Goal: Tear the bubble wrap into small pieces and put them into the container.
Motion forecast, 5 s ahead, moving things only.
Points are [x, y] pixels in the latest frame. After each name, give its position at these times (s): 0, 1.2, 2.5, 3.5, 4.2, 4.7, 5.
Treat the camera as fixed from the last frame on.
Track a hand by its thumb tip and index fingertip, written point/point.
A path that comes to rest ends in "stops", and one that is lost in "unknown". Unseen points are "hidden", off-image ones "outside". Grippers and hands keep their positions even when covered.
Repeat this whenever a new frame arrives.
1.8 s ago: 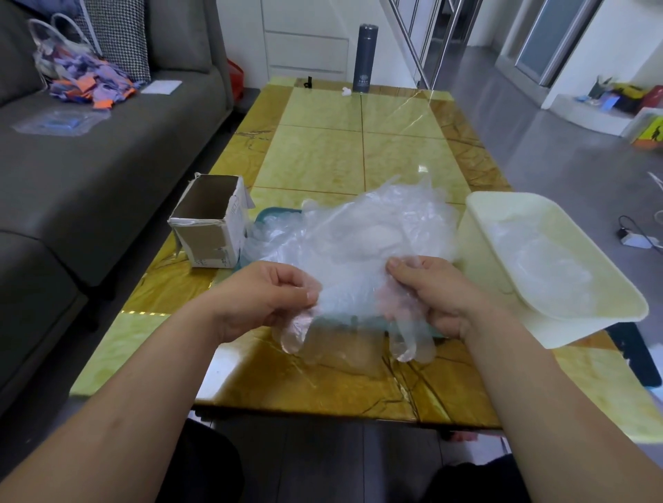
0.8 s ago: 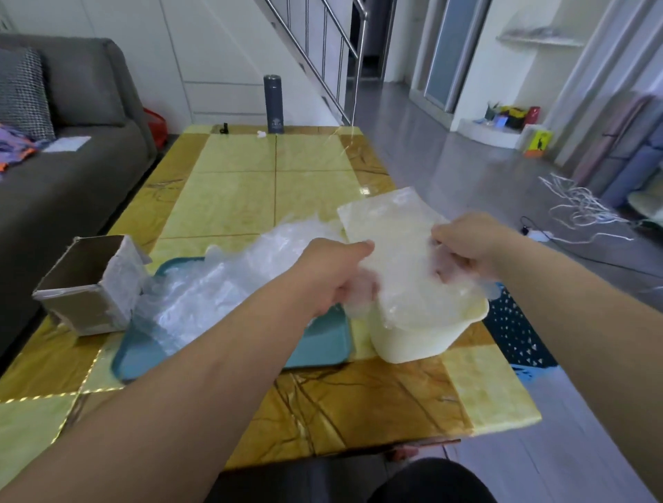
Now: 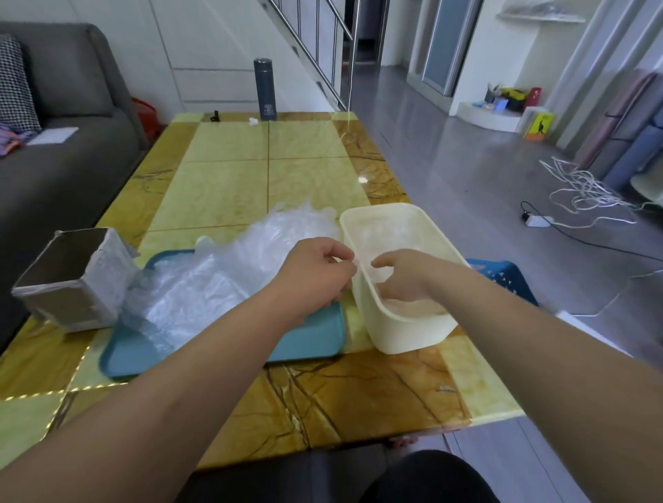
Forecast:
clear plastic glove: hidden [215, 303] [236, 328] [236, 293] [223, 368] [222, 351] [222, 358]
left hand: [350, 265]/[354, 260] [194, 306]/[199, 313] [176, 297]/[178, 299] [154, 284]/[148, 282] [177, 361]/[182, 351] [184, 308]/[184, 314] [170, 295]/[173, 304]
right hand: [371, 288]/[373, 260] [256, 300]/[243, 276] [236, 300]/[257, 306] [281, 268]/[286, 268] [215, 305]/[208, 300] [204, 278]/[199, 308] [218, 309]/[211, 319]

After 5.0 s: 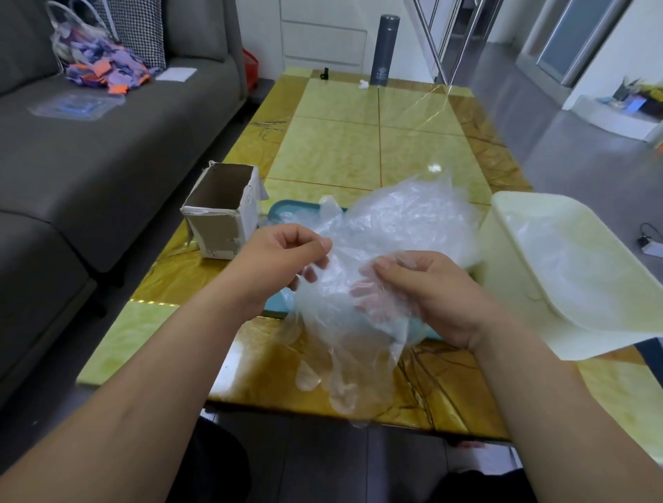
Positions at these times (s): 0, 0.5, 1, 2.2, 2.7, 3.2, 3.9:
clear plastic glove: [350, 316] [351, 310] [344, 296] [441, 260] [600, 247] [574, 275] [574, 275]
left hand: [325, 243]/[321, 253] [337, 272]/[327, 273] [331, 260]/[331, 260] [408, 251]/[419, 256] [569, 210]/[550, 231] [548, 245]/[535, 236] [447, 255]/[456, 254]
right hand: [379, 267]/[364, 276] [390, 252]/[378, 265] [383, 268]/[379, 278] [471, 209]/[458, 221] [639, 212]/[631, 217] [566, 223]/[563, 206] [547, 235]/[522, 219]

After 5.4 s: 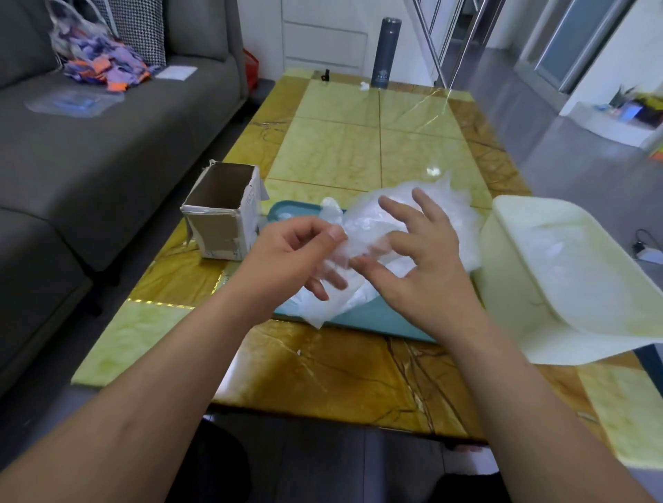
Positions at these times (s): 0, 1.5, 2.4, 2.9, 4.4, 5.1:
clear plastic glove: [347, 264] [373, 283] [368, 294] [376, 307] [392, 294] [488, 230]
left hand: [339, 230]/[341, 242] [330, 294]/[327, 294] [343, 282]/[346, 278] [337, 264]/[340, 265] [350, 286]/[344, 270] [440, 228]/[433, 229]
right hand: [352, 261]/[370, 265] [409, 252]/[416, 273] [409, 245]/[404, 241] [378, 273]/[377, 266] [407, 260]/[397, 269] [505, 205]/[497, 222]

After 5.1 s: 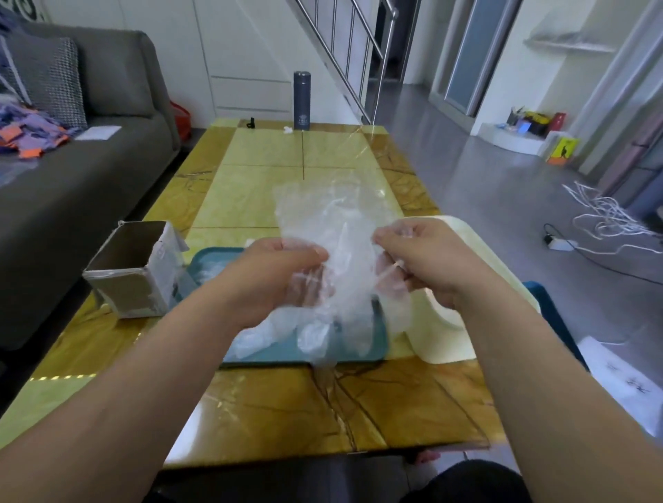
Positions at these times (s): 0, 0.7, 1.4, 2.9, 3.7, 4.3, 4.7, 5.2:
clear plastic glove: [342, 259] [472, 267] [439, 278] stops
clear plastic glove: hidden hidden hidden [260, 277] [248, 285] [246, 308] [236, 318] [223, 251]
left hand: [327, 259]/[324, 260] [427, 260]/[420, 257] [316, 288]/[319, 289] [234, 279]/[240, 283] [215, 277]/[224, 280] [249, 297]/[244, 299] [244, 282]/[256, 290] [177, 214]/[201, 223]
right hand: [377, 231]/[377, 246] [470, 224]/[483, 219] [427, 250]/[411, 241] [298, 282]/[302, 243] [313, 277]/[313, 281] [255, 314]/[262, 287] [257, 299]/[262, 285] [315, 241]/[322, 249]

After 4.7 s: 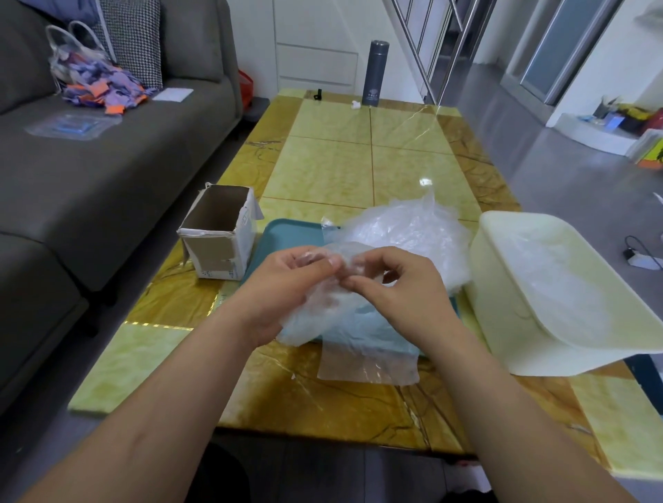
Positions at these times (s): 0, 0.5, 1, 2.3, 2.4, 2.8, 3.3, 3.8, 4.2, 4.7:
clear plastic glove: [326, 296] [331, 225] [359, 320] [358, 311] [359, 300] [353, 277] [401, 248] [571, 272] [555, 288] [555, 288]
left hand: [336, 259]/[342, 269] [303, 181]/[314, 193] [356, 255]/[347, 263] [338, 302]/[337, 311] [333, 288]/[337, 299] [328, 282]/[334, 287] [371, 243]/[383, 248] [535, 244]/[519, 260] [529, 262]/[522, 256] [425, 309]/[417, 305]
right hand: [346, 279]/[351, 265] [411, 226]/[416, 235] [376, 241]/[370, 239] [381, 262]/[374, 261] [385, 257]/[380, 269] [384, 270]/[381, 279] [446, 218]/[435, 224] [617, 239]/[624, 257] [561, 236]/[570, 211] [522, 271]/[515, 259]

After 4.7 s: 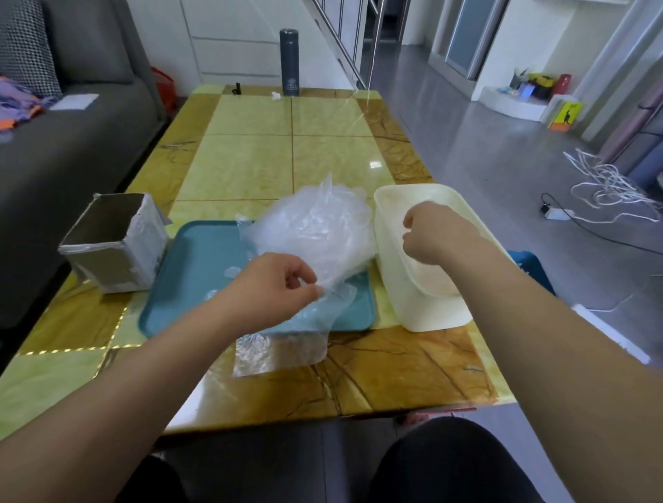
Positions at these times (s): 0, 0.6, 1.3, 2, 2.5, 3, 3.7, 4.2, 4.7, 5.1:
clear plastic glove: [290, 332] [283, 291] [277, 325] [317, 315] [313, 314] [269, 290] [270, 309] [272, 285] [261, 307] [271, 336]
left hand: [321, 287]/[314, 285] [262, 300]/[258, 311] [256, 293]/[262, 296] [293, 254]/[295, 220] [249, 253]/[255, 246] [199, 234]/[204, 215] [249, 268]/[258, 260] [231, 242]/[248, 247] [193, 301]/[202, 299] [250, 294]/[251, 297]
right hand: [411, 238]/[408, 228] [295, 312]/[261, 270] [263, 288]/[269, 294] [338, 270]/[344, 287] [325, 263]/[332, 284] [308, 250]/[301, 260] [264, 259]/[264, 265] [293, 257]/[296, 254] [304, 247]/[296, 258] [318, 225]/[263, 281]

